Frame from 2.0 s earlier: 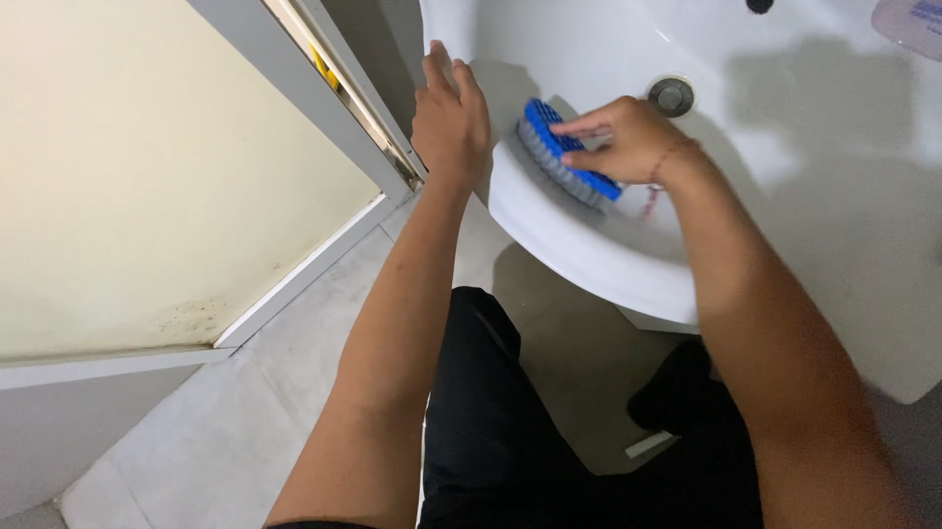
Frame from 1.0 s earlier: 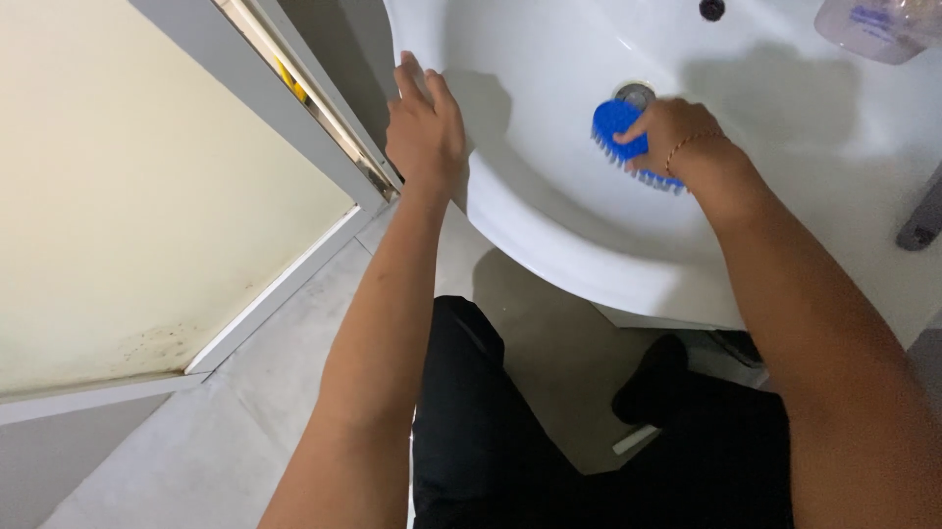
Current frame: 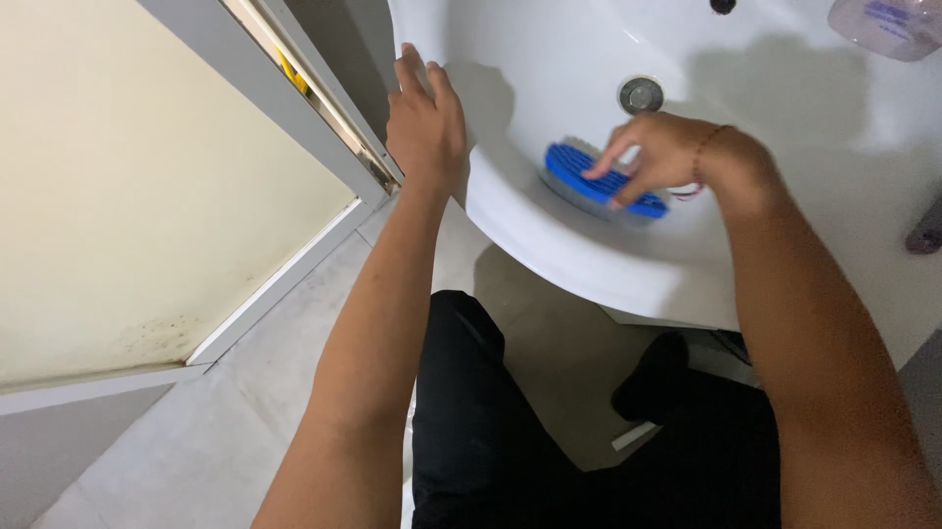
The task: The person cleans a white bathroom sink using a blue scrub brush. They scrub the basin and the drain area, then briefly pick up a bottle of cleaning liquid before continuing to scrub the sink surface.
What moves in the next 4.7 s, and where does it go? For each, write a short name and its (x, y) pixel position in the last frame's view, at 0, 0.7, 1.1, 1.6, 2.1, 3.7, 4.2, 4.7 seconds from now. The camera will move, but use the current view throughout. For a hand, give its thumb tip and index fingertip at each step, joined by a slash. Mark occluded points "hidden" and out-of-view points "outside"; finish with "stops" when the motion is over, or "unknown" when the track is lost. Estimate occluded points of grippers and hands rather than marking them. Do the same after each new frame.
blue scrub brush: (605, 184) (564, 167) (648, 209) (557, 163) (616, 205) (603, 170) (661, 195) (650, 166)
left hand: (433, 70)/(409, 48) (432, 69)/(407, 48) (436, 69)/(409, 45) (434, 72)/(410, 50) (434, 72)/(410, 50) (589, 130)/(552, 97) unknown
right hand: (615, 211)/(592, 182) (564, 190)/(550, 154) (663, 225)/(633, 199) (563, 181)/(550, 150) (640, 224)/(605, 197) (598, 176)/(610, 156) (665, 221)/(651, 192) (643, 188)/(641, 152)

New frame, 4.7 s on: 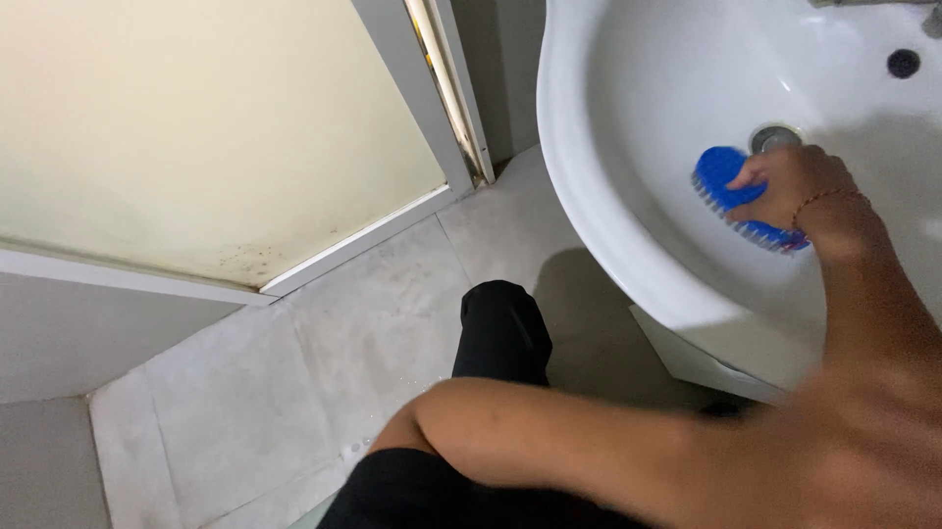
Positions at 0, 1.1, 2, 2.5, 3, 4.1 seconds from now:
blue scrub brush: (751, 200) (654, 161) (662, 170) (717, 230) (661, 174) (671, 178)
left hand: (936, 520)/(935, 523) (568, 85)/(538, 65) (574, 78)/(546, 55) (571, 85)/(551, 72) (575, 80)/(555, 69) (574, 79)/(545, 56)
right hand: (737, 221)/(744, 185) (659, 175)/(650, 144) (664, 183)/(658, 159) (739, 251)/(713, 219) (664, 186)/(656, 161) (664, 186)/(666, 163)

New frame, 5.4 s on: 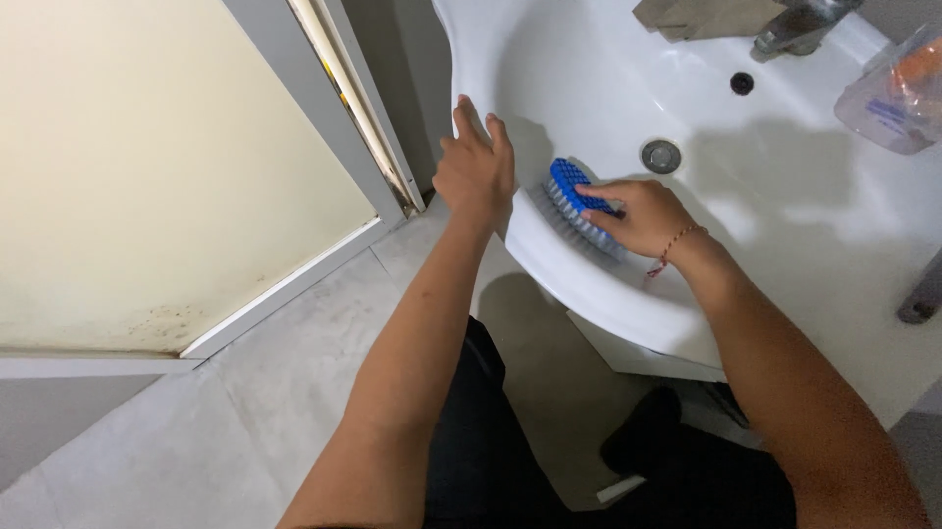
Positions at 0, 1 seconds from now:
blue scrub brush: (586, 206) (650, 237)
right hand: (585, 216)/(575, 193) (635, 251)/(636, 231)

